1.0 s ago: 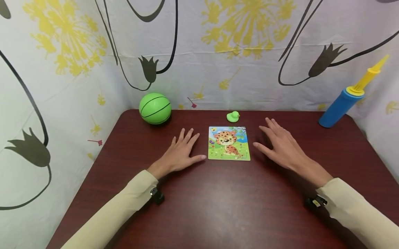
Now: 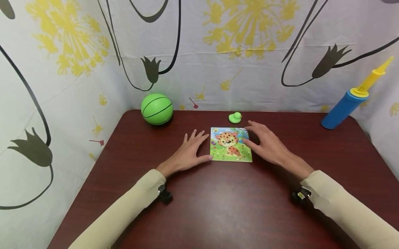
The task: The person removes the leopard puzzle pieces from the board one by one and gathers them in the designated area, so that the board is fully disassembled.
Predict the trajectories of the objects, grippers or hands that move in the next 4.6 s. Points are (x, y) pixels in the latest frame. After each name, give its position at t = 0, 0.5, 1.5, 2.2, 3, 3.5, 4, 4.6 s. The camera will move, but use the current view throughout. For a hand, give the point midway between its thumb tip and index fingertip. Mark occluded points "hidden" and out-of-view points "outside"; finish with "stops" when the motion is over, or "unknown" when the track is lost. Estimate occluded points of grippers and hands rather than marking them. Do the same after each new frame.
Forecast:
right hand: (248, 134) (240, 134) (225, 135) stops

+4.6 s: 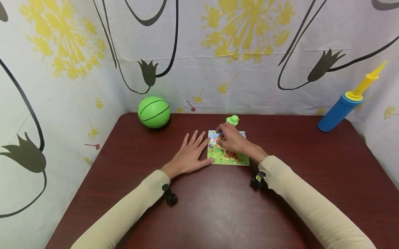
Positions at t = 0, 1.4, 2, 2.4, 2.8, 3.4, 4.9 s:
puzzle piece with butterfly and ear: (216, 138) (221, 136) (235, 133) (246, 132) (251, 132) (261, 132) (263, 137)
right hand: (220, 136) (227, 132) (242, 129) (252, 128) (259, 128) (269, 127) (269, 132)

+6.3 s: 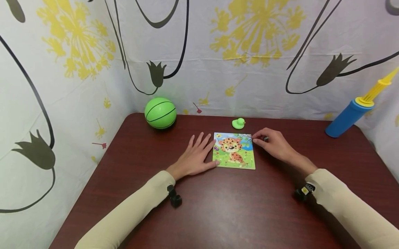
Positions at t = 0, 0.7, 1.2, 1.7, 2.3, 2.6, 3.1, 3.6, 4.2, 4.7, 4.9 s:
right hand: (257, 139) (246, 139) (241, 141) (239, 143) (237, 143) (236, 143) (236, 142) (236, 142) (236, 141) (238, 136) (238, 137)

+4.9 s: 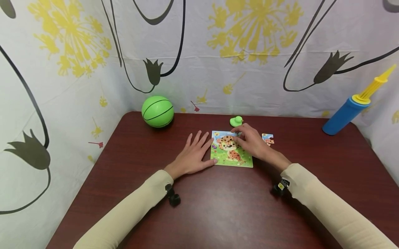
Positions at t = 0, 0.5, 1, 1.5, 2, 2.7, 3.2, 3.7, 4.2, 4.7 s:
puzzle piece with leopard forehead: (229, 138) (229, 140) (230, 140) (234, 138) (245, 136) (259, 135) (268, 134) (277, 135) (284, 135) (283, 140)
right hand: (236, 135) (236, 138) (236, 138) (241, 136) (251, 134) (265, 134) (276, 131) (286, 132) (293, 132) (291, 136)

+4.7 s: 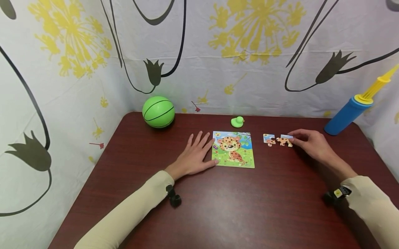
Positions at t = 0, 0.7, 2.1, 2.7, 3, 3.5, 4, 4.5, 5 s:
right hand: (293, 136) (292, 136) (290, 137) (290, 135) (288, 135) (281, 137) (271, 138) (263, 139) (257, 141)

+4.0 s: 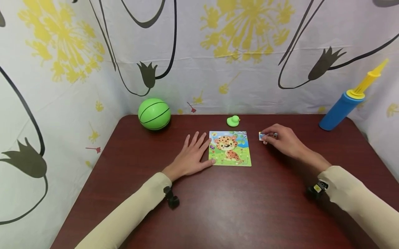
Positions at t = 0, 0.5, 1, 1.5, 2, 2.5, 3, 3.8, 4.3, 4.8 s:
right hand: (266, 136) (259, 137) (252, 139) (248, 140) (244, 141) (244, 141) (244, 141) (244, 139) (244, 134) (243, 136)

